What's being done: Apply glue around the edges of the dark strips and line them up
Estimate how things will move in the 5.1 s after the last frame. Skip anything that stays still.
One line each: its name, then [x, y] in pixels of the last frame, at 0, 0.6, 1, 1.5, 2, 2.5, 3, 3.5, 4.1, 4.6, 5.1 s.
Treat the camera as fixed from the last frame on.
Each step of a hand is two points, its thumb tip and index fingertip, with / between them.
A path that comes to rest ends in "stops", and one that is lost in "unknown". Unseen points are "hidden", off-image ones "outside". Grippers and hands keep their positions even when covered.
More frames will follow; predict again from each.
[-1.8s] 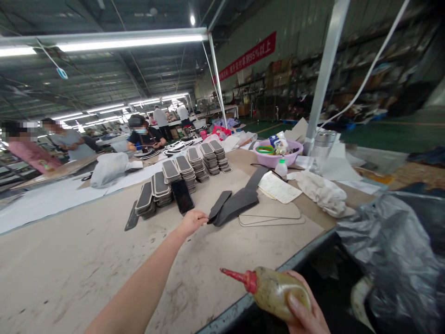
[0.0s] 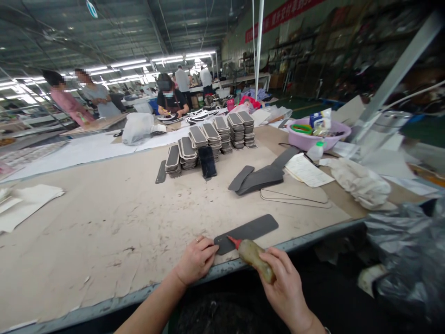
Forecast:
glue bottle with red nozzle: [254, 258] [289, 246] [287, 245] [248, 261] [246, 267] [271, 267] [290, 256] [288, 253] [302, 246] [302, 244] [304, 257]
right hand: [265, 266]/[260, 256] [293, 252]/[295, 245] [291, 251]/[295, 244] [258, 268]/[253, 258] [255, 274]/[250, 264] [277, 272]/[276, 263] [293, 261]/[297, 253] [291, 259]/[292, 251] [302, 250]/[308, 243] [303, 248]/[310, 241] [304, 261]/[311, 253]

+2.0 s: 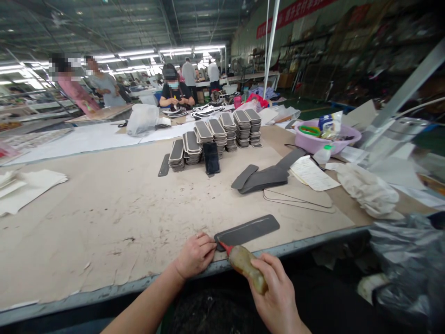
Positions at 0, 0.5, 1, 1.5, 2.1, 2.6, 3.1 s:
glue bottle with red nozzle: [246, 266] [272, 268] [292, 258] [290, 255] [305, 249] [305, 247] [306, 260]
right hand: [255, 273]/[251, 263] [278, 274]/[277, 264] [295, 264]/[300, 256] [292, 261]/[295, 253] [305, 254]/[312, 247] [306, 251]/[314, 245] [307, 264]/[314, 257]

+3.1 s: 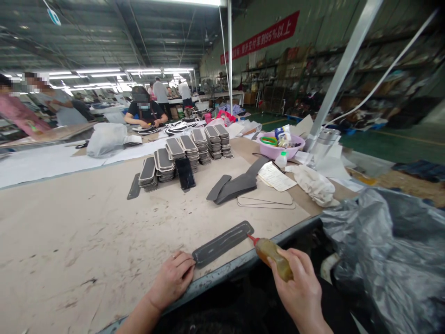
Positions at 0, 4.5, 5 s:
dark rounded strip: [222, 244] [119, 197] [119, 197]
left hand: [192, 265]/[197, 266] [149, 205]/[144, 201] [212, 192]/[213, 193]

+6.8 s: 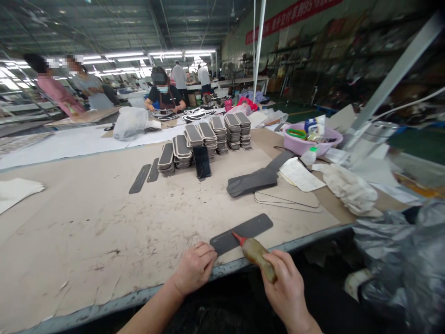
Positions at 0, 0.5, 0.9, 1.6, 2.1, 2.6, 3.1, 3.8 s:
glue bottle with red nozzle: [258, 257] [282, 243] [284, 244] [244, 269] [267, 268] [262, 262] [275, 251] [290, 239]
right hand: [266, 264]/[263, 257] [288, 248]/[290, 243] [289, 249]/[293, 245] [252, 273]/[250, 267] [274, 275]/[273, 268] [273, 270]/[271, 263] [284, 260]/[283, 252] [293, 244]/[298, 240]

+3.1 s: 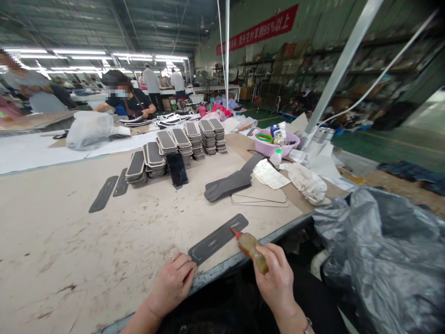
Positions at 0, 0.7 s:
glue bottle with red nozzle: [251, 250] [262, 236]
right hand: [259, 257]/[257, 249] [266, 240]/[269, 236]

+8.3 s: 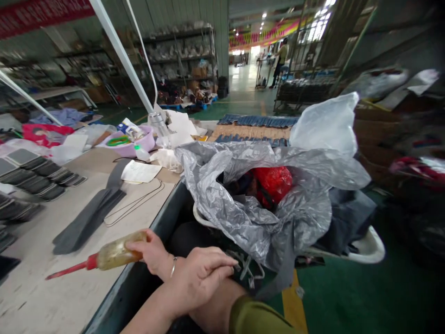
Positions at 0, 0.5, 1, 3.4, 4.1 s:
glue bottle with red nozzle: [118, 252] [132, 244] [146, 235] hidden hidden
dark rounded strip: [282, 275] [370, 312] hidden hidden hidden
dark rounded strip: hidden hidden hidden [37, 214] [70, 308]
left hand: [233, 270]/[244, 266] [321, 326]/[330, 316] [143, 254]/[147, 247] outside outside

